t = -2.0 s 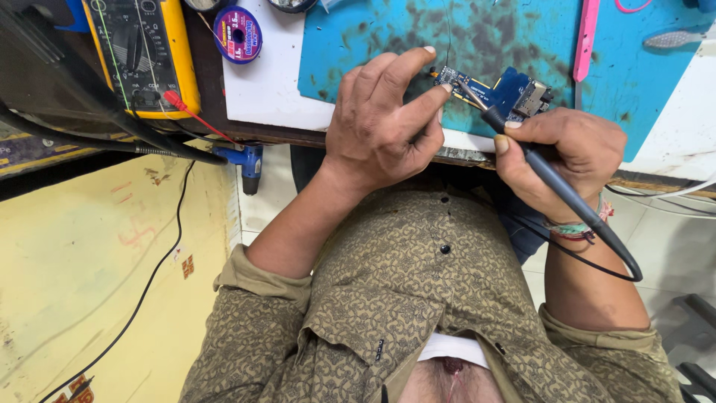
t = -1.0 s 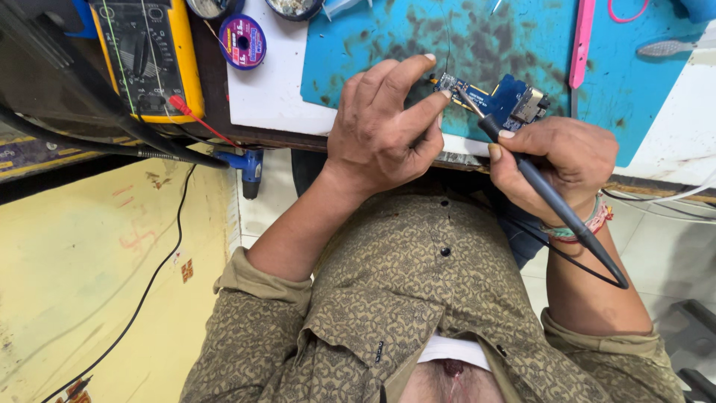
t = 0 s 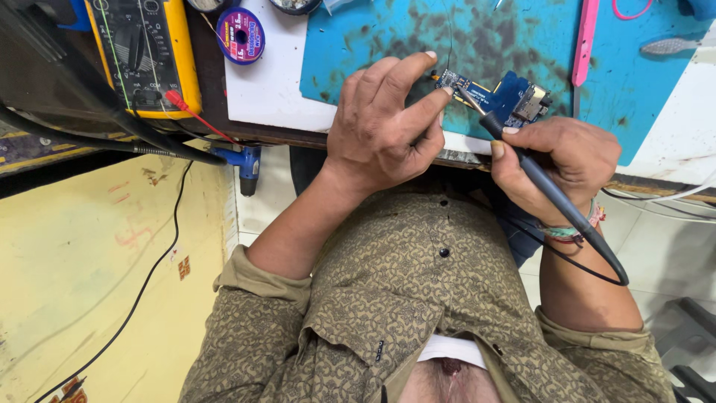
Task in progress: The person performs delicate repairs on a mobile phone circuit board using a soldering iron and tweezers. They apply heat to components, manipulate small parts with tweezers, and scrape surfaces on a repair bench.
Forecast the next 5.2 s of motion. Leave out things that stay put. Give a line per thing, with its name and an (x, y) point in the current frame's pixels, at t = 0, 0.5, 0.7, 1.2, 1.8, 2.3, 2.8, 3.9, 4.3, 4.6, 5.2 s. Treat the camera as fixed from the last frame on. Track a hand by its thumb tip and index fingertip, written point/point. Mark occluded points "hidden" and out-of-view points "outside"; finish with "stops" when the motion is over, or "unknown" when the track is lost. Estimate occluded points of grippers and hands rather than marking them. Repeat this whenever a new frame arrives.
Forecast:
blue phone circuit board: (496, 96) (496, 96) (496, 96) (496, 96) (496, 96) (496, 96) (496, 96) (495, 98) (494, 99) (489, 102) (503, 73)
left hand: (431, 116)/(444, 89) (429, 118)/(444, 89) (432, 117)/(444, 90) (428, 118)/(444, 89) (429, 117)/(444, 91) (429, 117)/(444, 89) (429, 117)/(444, 89) (427, 121)/(448, 85) (427, 124)/(448, 56) (428, 121)/(431, 88) (431, 119)/(436, 96)
right hand: (497, 139)/(517, 133) (498, 139)/(516, 133) (497, 138)/(515, 133) (497, 138)/(517, 134) (492, 142)/(510, 138) (497, 140)/(516, 134) (496, 139)/(515, 135) (495, 142)/(514, 137) (516, 138)/(534, 134) (526, 136)/(544, 128) (504, 140)/(524, 136)

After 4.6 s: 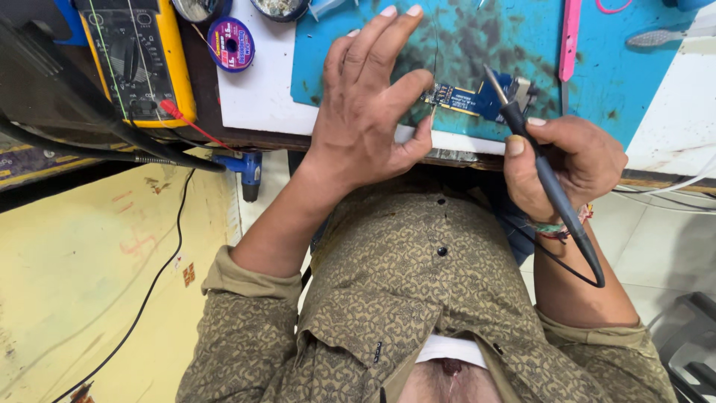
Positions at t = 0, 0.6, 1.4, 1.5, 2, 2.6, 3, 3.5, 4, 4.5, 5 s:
grey-handled soldering iron: (545, 172) (536, 174) (533, 175) (532, 175) (534, 173) (529, 175) (529, 175) (531, 178) (528, 176) stops
blue phone circuit board: (481, 98) (494, 69) stops
left hand: (421, 119)/(423, 86) (424, 116)/(428, 93) (422, 112)/(434, 92) (422, 112)/(433, 93) (422, 111)/(435, 89) (421, 113)/(435, 92) (420, 114)/(434, 93) (421, 115)/(433, 100) (420, 114)/(435, 96) (421, 113)/(434, 89) (421, 113)/(434, 89)
right hand: (519, 132)/(536, 123) (497, 136)/(516, 132) (489, 140)/(510, 136) (488, 139)/(510, 137) (494, 131)/(514, 130) (487, 136)/(508, 133) (487, 135)/(507, 136) (493, 137)/(510, 136) (492, 134)/(510, 133) stops

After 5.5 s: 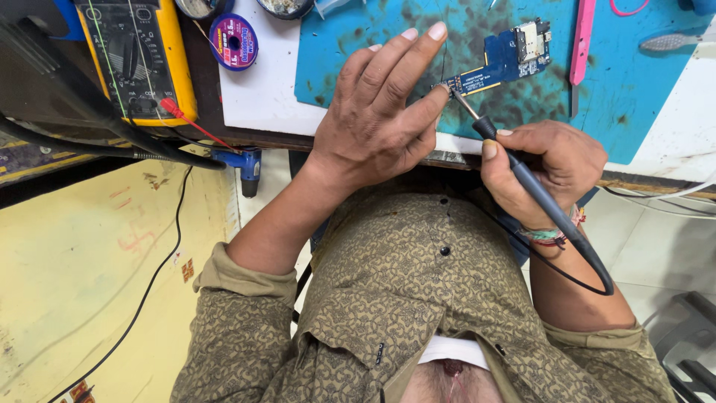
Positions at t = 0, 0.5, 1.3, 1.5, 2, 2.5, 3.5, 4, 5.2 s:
right hand: (488, 139)/(510, 138) (486, 140)/(509, 139) (487, 141)/(508, 138) (487, 141)/(510, 138) (487, 142)/(507, 139) (487, 141)/(507, 139) (507, 142)/(527, 135) (499, 139)/(520, 134) unknown

